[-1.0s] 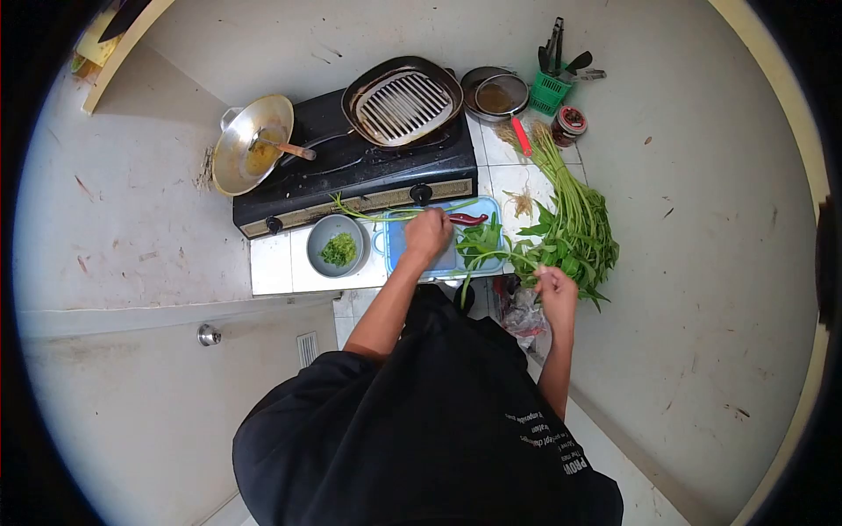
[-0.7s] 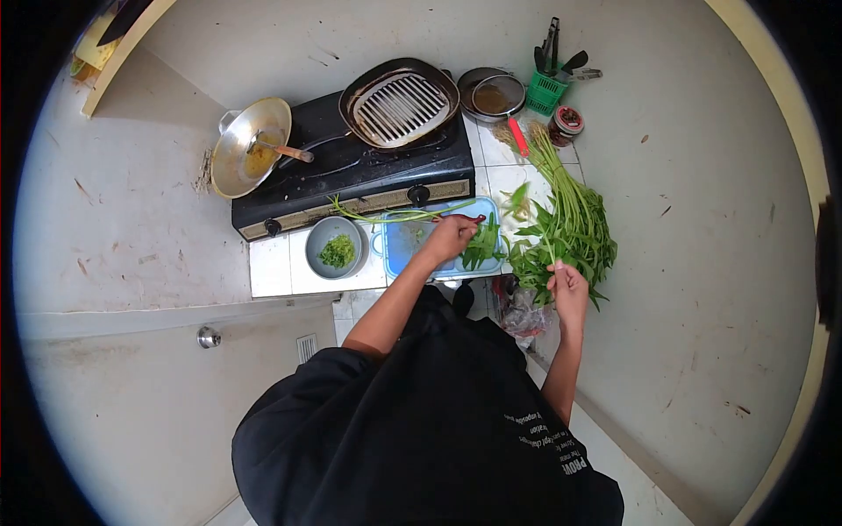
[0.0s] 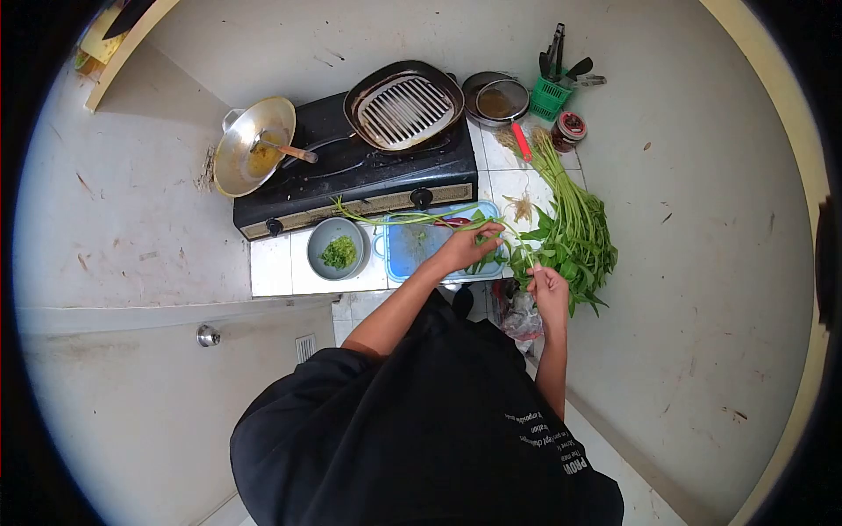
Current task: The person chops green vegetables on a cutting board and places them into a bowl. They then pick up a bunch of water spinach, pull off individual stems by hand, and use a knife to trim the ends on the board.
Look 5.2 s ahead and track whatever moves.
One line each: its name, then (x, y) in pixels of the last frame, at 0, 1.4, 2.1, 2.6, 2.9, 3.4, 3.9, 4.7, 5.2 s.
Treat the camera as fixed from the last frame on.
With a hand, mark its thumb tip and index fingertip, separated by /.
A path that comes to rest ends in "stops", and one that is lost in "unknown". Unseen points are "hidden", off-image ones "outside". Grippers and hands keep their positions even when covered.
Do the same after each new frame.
leafy water spinach stem: (514, 237) (517, 232) (516, 249) (511, 255) (532, 252) (526, 251) (523, 268) (522, 251) (510, 243)
left hand: (498, 241)/(502, 229) (477, 210)/(491, 212) (478, 233)/(477, 228) (463, 228)/(459, 223) (459, 223)/(459, 222) (485, 234)/(487, 233) (478, 264)/(482, 260) (447, 244)/(445, 235) (467, 245)/(464, 237)
right hand: (536, 262)/(526, 270) (545, 263)/(537, 270) (549, 265)/(542, 273) (542, 267)/(535, 276) (562, 269)/(555, 276) (556, 268)/(550, 276) (557, 273)/(553, 281) (545, 264)/(541, 270) (515, 259)/(513, 259)

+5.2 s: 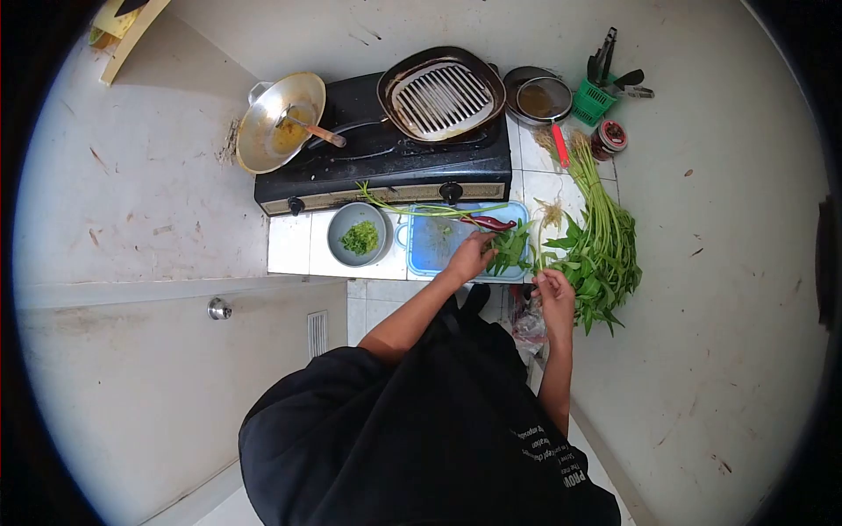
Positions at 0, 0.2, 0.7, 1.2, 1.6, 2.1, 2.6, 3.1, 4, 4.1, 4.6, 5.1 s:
knife with dark red handle: (482, 221) (482, 221) (482, 221) (482, 221) (482, 221) (482, 221) (482, 221) (482, 221) (472, 219) (470, 217) (476, 236) (503, 250)
leafy water spinach stem: (537, 254) (505, 255) (457, 260) (431, 240) (417, 237) (449, 232) (465, 231) (461, 222) (444, 229) (439, 224) (424, 212) (424, 216)
left hand: (493, 247)/(491, 238) (479, 250)/(481, 233) (442, 259)/(445, 254) (414, 238)/(415, 238) (409, 240)/(410, 237) (428, 217)/(430, 213) (438, 205)/(443, 194) (449, 219)/(451, 219) (421, 232)/(424, 233) (417, 229)/(419, 230) (407, 219)/(409, 222) (407, 229)/(410, 230)
right hand: (540, 272)/(538, 270) (514, 273)/(515, 268) (468, 258)/(474, 247) (456, 218)/(459, 212) (425, 227)/(426, 232) (447, 222)/(441, 232) (459, 218)/(451, 229) (465, 223)/(463, 230) (471, 224)/(475, 212) (471, 219)/(476, 212) (483, 233)/(497, 250) (513, 256)/(524, 271)

